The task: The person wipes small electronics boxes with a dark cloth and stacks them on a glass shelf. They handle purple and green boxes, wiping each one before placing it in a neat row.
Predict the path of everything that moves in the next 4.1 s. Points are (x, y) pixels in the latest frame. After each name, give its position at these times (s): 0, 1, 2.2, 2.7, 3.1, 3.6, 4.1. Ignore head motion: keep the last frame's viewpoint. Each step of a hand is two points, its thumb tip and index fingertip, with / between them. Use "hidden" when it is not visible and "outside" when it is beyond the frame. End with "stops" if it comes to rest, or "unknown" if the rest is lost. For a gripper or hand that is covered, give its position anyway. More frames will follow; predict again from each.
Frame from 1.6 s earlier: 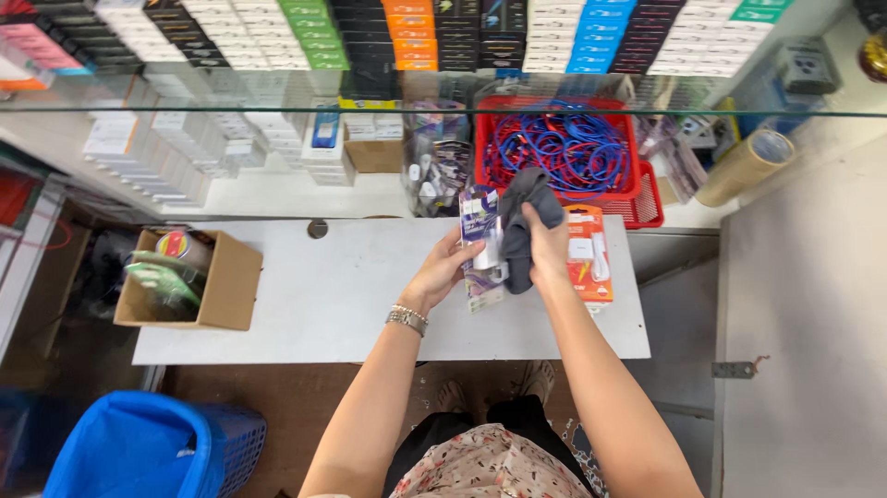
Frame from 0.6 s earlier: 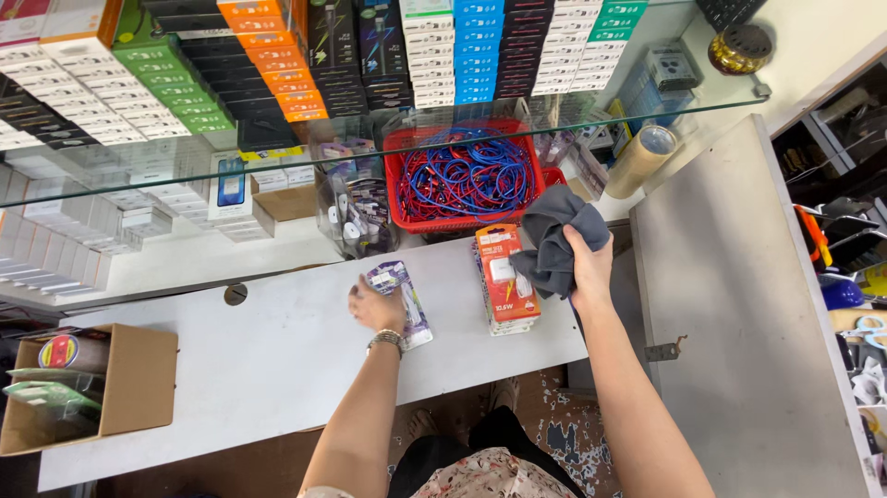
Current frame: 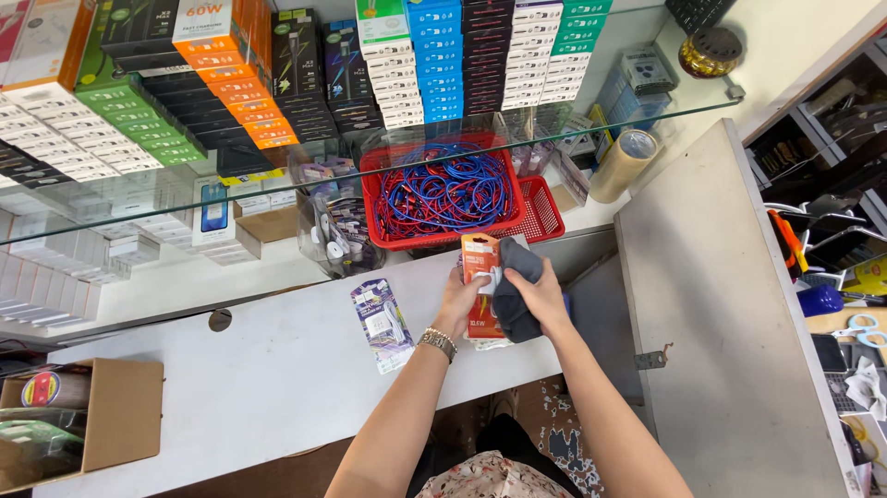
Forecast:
dark grey cloth: (514, 288) (413, 284) (448, 287) (467, 305) (519, 293) (511, 266) (463, 271)
orange charger blister pack: (481, 284) (375, 308) (346, 307) (398, 319) stops
purple charger blister pack: hidden (472, 314) (472, 314) (472, 314) (482, 284) (482, 273) (412, 312)
left hand: (488, 278)/(477, 271) (400, 312)/(393, 279) (349, 282)/(327, 278) (411, 303)/(360, 283) (479, 273)/(461, 268) (486, 291)/(480, 263) (450, 303)/(451, 277)
right hand: (507, 271)/(525, 258) (408, 265)/(428, 246) (437, 277)/(463, 255) (461, 285)/(482, 262) (514, 273)/(533, 259) (503, 256)/(514, 235) (460, 249)/(483, 229)

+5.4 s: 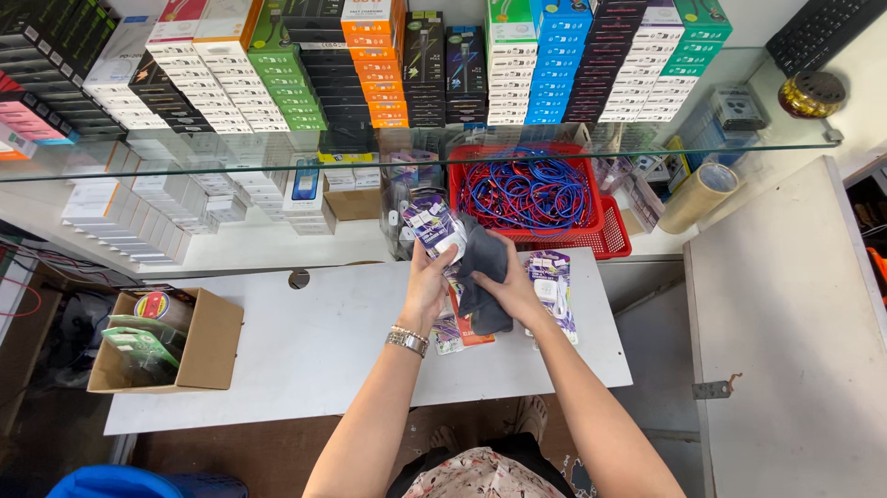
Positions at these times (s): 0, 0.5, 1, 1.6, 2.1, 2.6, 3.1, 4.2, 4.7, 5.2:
dark grey cloth: (482, 274) (551, 248) (569, 257) (602, 254) (569, 262) (564, 256) (535, 248) (520, 262) (592, 273) (582, 290)
purple charger blister pack: (442, 241) (437, 243) (430, 291) (420, 293) stops
purple charger blister pack: (550, 289) (550, 289) (550, 289) (550, 289) (567, 277) (542, 254) (492, 246) (440, 294) stops
purple charger blister pack: hidden hidden hidden hidden hidden (551, 326) (551, 326) (551, 326) (551, 326) (549, 276)
left hand: (455, 248)/(442, 219) (445, 248)/(426, 230) (421, 281)/(410, 275) (514, 275)/(502, 264) (552, 291)/(546, 264) (536, 278)/(526, 247) (492, 254)/(483, 233) (442, 290)/(413, 274) (530, 271)/(515, 263) (563, 294)/(548, 272)
right hand: (471, 276)/(488, 230) (550, 238)/(574, 218) (568, 245)/(588, 228) (606, 240)/(622, 228) (554, 270)/(581, 231) (567, 229)/(577, 221) (543, 227)/(547, 218) (518, 252)/(534, 233) (594, 259)/(609, 250) (580, 272)/(587, 264)

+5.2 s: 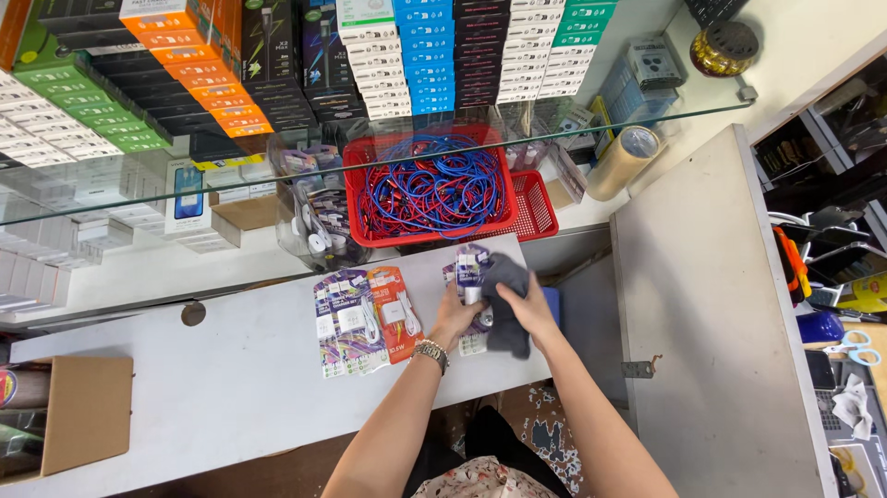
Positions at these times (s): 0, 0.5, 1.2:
dark grey cloth: (504, 300) (479, 278) (440, 292)
purple charger blister pack: (471, 286) (450, 281) (401, 296)
left hand: (487, 305)/(471, 281) (465, 309)/(457, 279) (411, 294)/(373, 253)
right hand: (499, 284)/(510, 270) (465, 268)/(483, 238) (441, 254)/(409, 256)

